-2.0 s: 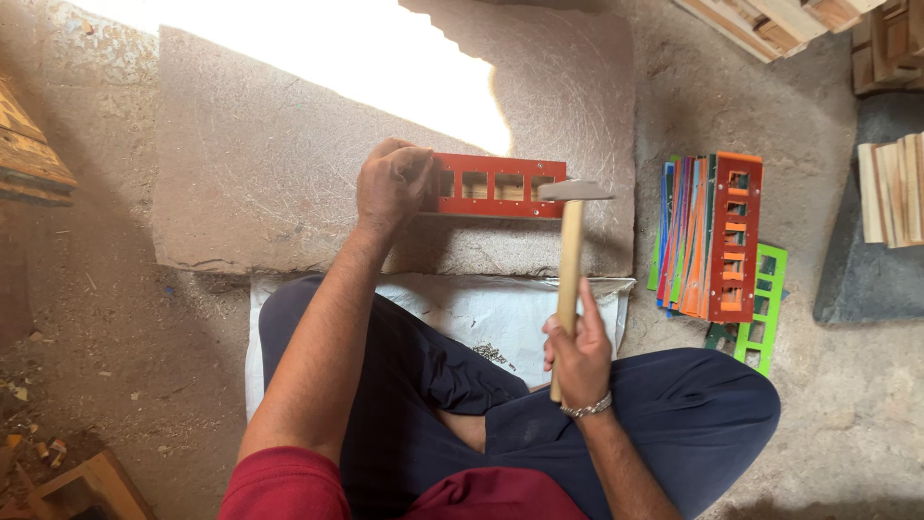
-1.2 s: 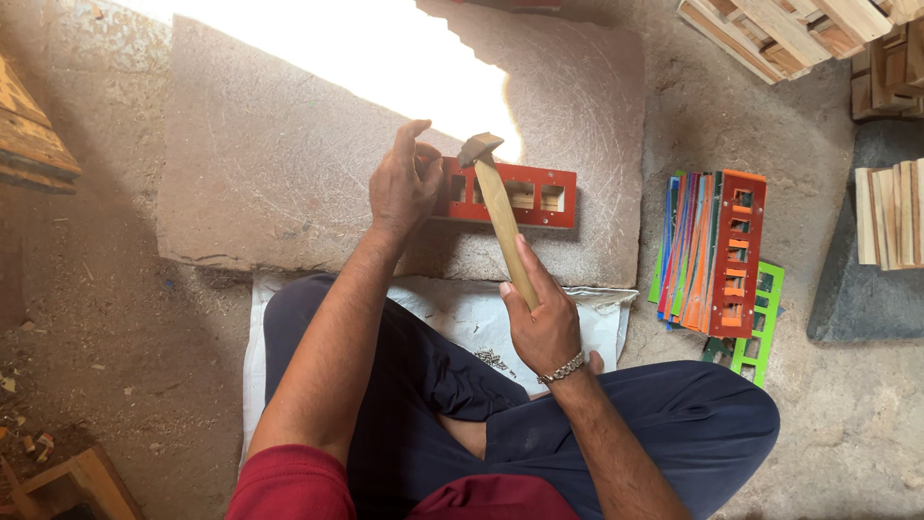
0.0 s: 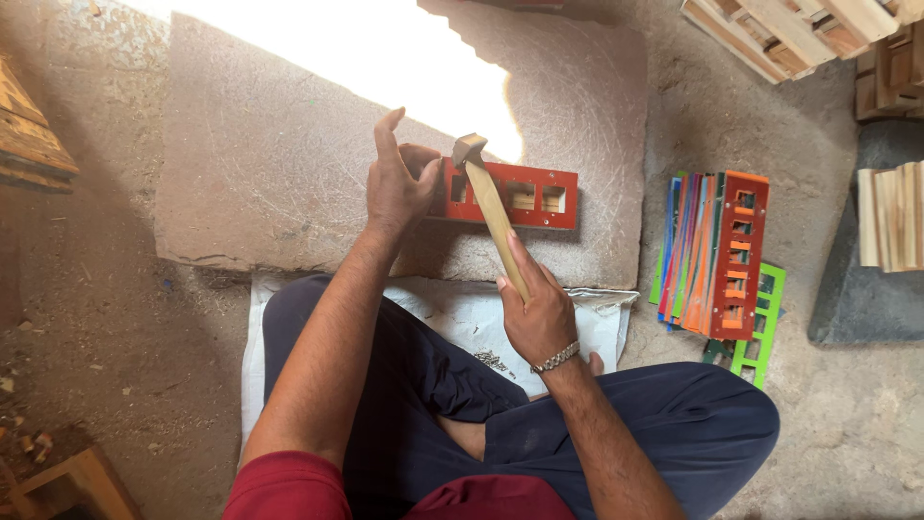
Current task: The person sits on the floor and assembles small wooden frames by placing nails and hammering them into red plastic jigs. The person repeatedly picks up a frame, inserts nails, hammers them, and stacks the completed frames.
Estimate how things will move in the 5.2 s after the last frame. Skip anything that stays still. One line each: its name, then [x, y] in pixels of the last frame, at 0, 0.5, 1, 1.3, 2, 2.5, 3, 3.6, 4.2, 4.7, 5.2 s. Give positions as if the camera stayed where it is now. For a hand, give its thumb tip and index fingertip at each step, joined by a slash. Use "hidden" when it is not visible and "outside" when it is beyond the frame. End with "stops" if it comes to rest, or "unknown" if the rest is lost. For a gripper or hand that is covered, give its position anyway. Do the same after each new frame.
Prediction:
hammer with wooden handle: [492, 212] [671, 230] [472, 210] [480, 202] [629, 285] [614, 286] [600, 275] [587, 282] [589, 281] [588, 273] [599, 250]
wooden box with red slotted top: [491, 194] [480, 194] [483, 193] [485, 194] [499, 178] [492, 190] [505, 203] [505, 203] [505, 203] [514, 186] [495, 179]
left hand: [433, 161]/[401, 114] [409, 166]/[388, 115] [408, 168]/[392, 117] [410, 165]/[393, 116] [462, 213]/[457, 142] [462, 195]/[492, 160] [529, 287]/[521, 260] [499, 366]/[503, 360] [505, 207]/[510, 203] [523, 152]/[521, 152] [522, 157]/[520, 165]
right hand: [502, 275]/[512, 223] [537, 271]/[576, 232] [487, 266]/[499, 217] [493, 273]/[505, 227] [599, 325]/[636, 291] [591, 317]/[619, 284] [575, 307]/[611, 273] [569, 317]/[595, 278] [571, 315]/[595, 277] [573, 312]/[595, 276] [579, 310]/[611, 269]

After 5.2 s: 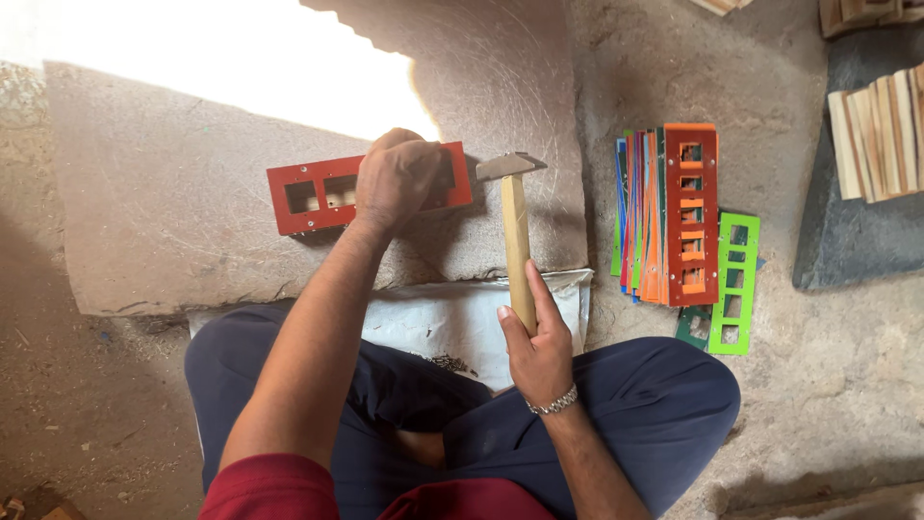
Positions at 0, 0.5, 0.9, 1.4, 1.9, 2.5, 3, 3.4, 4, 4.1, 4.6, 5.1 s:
hammer with wooden handle: [517, 240] [494, 212] [477, 204] [474, 199] [479, 199] [665, 195] [463, 199] [489, 202] [550, 276] [550, 277] [550, 275] [538, 264]
left hand: [431, 150]/[432, 158] [429, 151]/[431, 148] [430, 151]/[406, 106] [429, 150]/[398, 103] [427, 151]/[393, 98] [397, 154]/[385, 105] [401, 149]/[387, 118] [403, 150]/[390, 116] [438, 330]/[430, 323] [432, 327]/[421, 323] [417, 288]/[417, 284] [289, 161]/[292, 163]
right hand: [503, 306]/[533, 257] [492, 281]/[512, 229] [484, 273]/[495, 224] [485, 271]/[499, 222] [483, 272]/[499, 224] [518, 276]/[543, 253] [475, 268]/[486, 220] [491, 275]/[508, 225] [538, 304]/[556, 265] [538, 305]/[555, 265] [535, 306]/[551, 265] [527, 298]/[544, 256]

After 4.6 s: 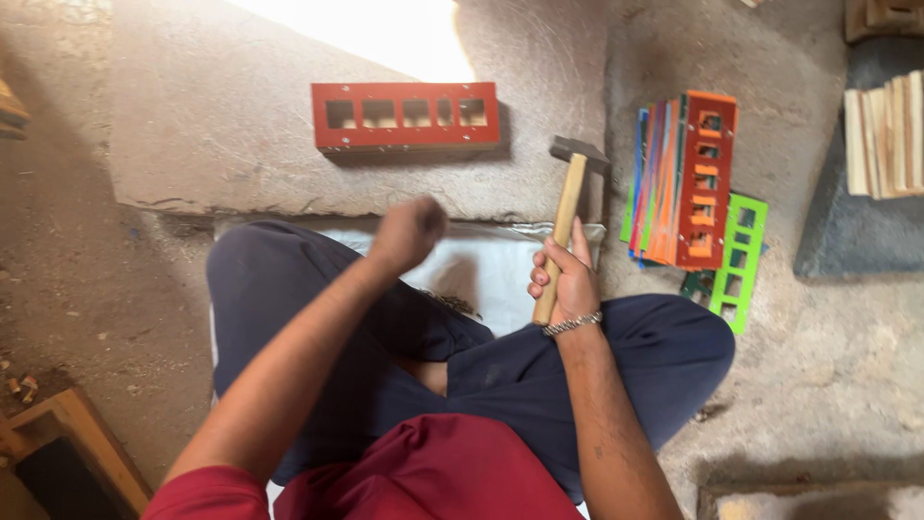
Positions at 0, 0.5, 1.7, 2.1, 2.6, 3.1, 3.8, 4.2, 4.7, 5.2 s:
hammer with wooden handle: [566, 217] [556, 204] [397, 136] [389, 123] [390, 129] [613, 93] [380, 124] [433, 125] [551, 207] [552, 206]
wooden box with red slotted top: [406, 116] [406, 116] [396, 112] [395, 109] [396, 112] [393, 109] [388, 106] [391, 107] [421, 121] [452, 133]
left hand: [437, 220]/[437, 217] [333, 77]/[335, 80] [339, 88]/[328, 60] [340, 89]/[303, 45] [343, 89]/[298, 40] [316, 103]/[290, 55] [313, 89]/[286, 57] [310, 85]/[292, 56] [399, 160]/[381, 89] [435, 192]/[406, 127]
right hand: [549, 242]/[568, 211] [543, 233]/[562, 200] [408, 208]/[417, 156] [404, 193]/[407, 141] [407, 199]/[410, 146] [505, 136]/[589, 88] [398, 192]/[401, 135] [437, 198]/[454, 145] [528, 236]/[566, 202] [533, 228]/[558, 202]

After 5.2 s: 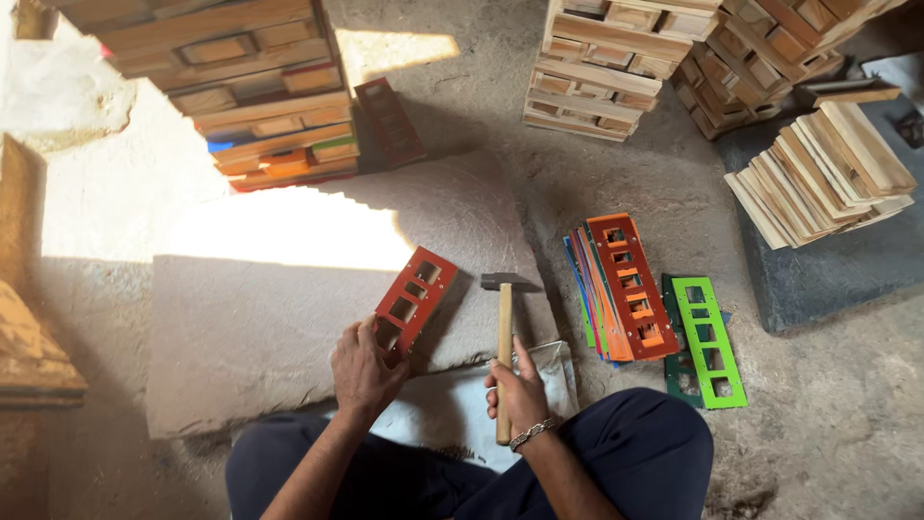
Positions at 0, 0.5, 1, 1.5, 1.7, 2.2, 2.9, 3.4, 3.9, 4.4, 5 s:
hammer with wooden handle: [505, 339] [501, 323] [507, 301] [504, 326] [502, 327] [498, 326] [492, 317] [496, 314] [501, 311] stops
wooden box with red slotted top: [406, 308] [419, 261] [451, 188] [431, 109] [426, 114] [423, 118] [423, 128] stops
open wooden frame: hidden hidden hidden hidden hidden hidden hidden hidden hidden [351, 340] [343, 322]
left hand: [405, 356]/[369, 313] [436, 333]/[429, 293] [495, 235]/[483, 229] [453, 149]/[440, 136] [434, 121]/[416, 124] [418, 125]/[394, 124] [522, 82]/[510, 40] outside outside [418, 317]/[386, 283] [361, 321]/[347, 311]
right hand: [493, 363]/[512, 334] [480, 358]/[504, 325] [485, 354]/[505, 327] [476, 371]/[491, 346] [474, 371]/[489, 346] [472, 361]/[490, 338] [466, 334]/[485, 311] unknown

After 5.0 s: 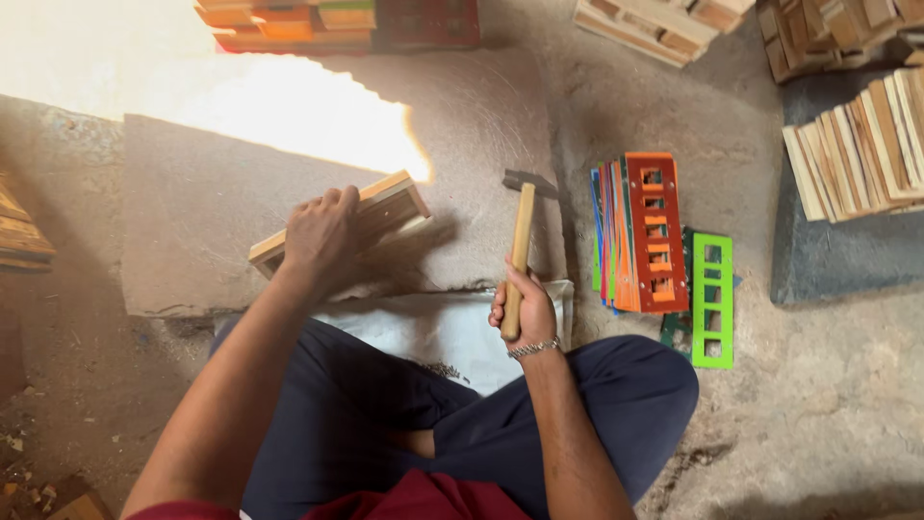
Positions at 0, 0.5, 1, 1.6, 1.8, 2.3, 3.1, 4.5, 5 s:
hammer with wooden handle: [520, 243] [499, 216] [525, 228] [511, 274] [510, 271] [490, 257] [571, 244] [510, 270] [516, 272]
open wooden frame: [341, 225] [356, 236] [358, 236] [335, 206] [335, 213] [340, 256] [340, 253] [353, 231] [390, 224]
left hand: [360, 227]/[345, 214] [368, 214]/[360, 217] [365, 212]/[359, 218] [393, 210]/[357, 187] [370, 211]/[366, 218] [368, 226]/[357, 245] [364, 226]/[351, 252] [282, 234]/[267, 239] [323, 245]/[305, 238]
right hand: [512, 268]/[505, 256] [496, 301]/[522, 246] [496, 298]/[523, 252] [490, 313]/[518, 269] [491, 312]/[520, 268] [485, 315]/[505, 266] [502, 309]/[503, 281] [491, 301]/[518, 270] [496, 304]/[524, 272]

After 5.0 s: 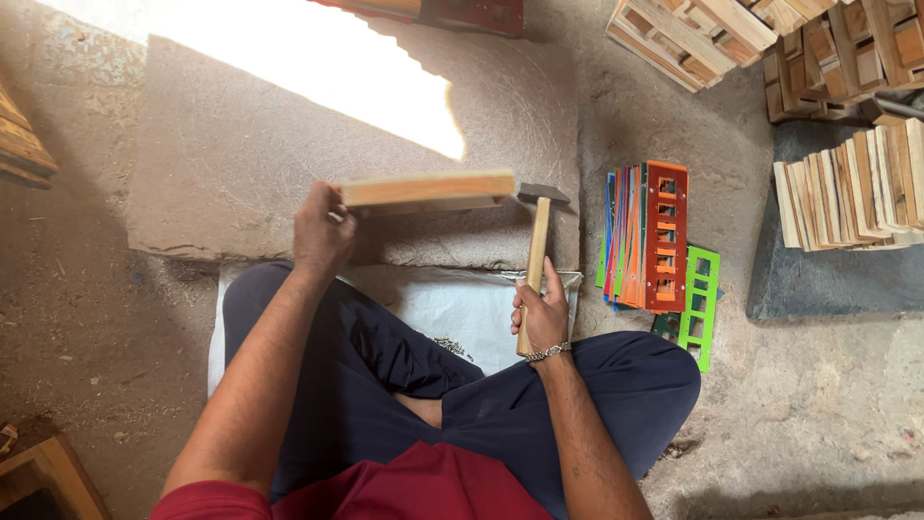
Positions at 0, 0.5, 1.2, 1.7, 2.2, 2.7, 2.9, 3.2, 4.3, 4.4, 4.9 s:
hammer with wooden handle: [536, 257] [469, 249] [450, 238] [532, 241] stops
open wooden frame: [424, 192] [447, 191] [447, 187] [419, 175] [408, 176] [397, 177] [396, 175] [394, 178] [397, 181] [400, 173] [401, 166]
red slotted plastic plate: [666, 238] [666, 238] [666, 238] [666, 238] [667, 229] [655, 200] [527, 148] [393, 172] [397, 174] [399, 166] [401, 158]
left hand: [359, 203]/[342, 193] [377, 218]/[372, 190] [383, 212]/[375, 187] [377, 196]/[352, 163] [370, 205]/[381, 202] [356, 197]/[367, 180] [329, 173]/[326, 150] [301, 164]/[311, 162] [332, 209]/[324, 129] [332, 200]/[325, 135] [343, 189]/[328, 168]
right hand: [520, 284]/[545, 258] [478, 314]/[498, 264] [454, 300]/[474, 256] [526, 261]/[549, 234] [640, 256]/[660, 253] [626, 230]/[640, 227] [539, 219]/[545, 211] [418, 203]/[420, 184] [472, 216]/[455, 140] [476, 206]/[456, 131] [453, 204]/[500, 131]

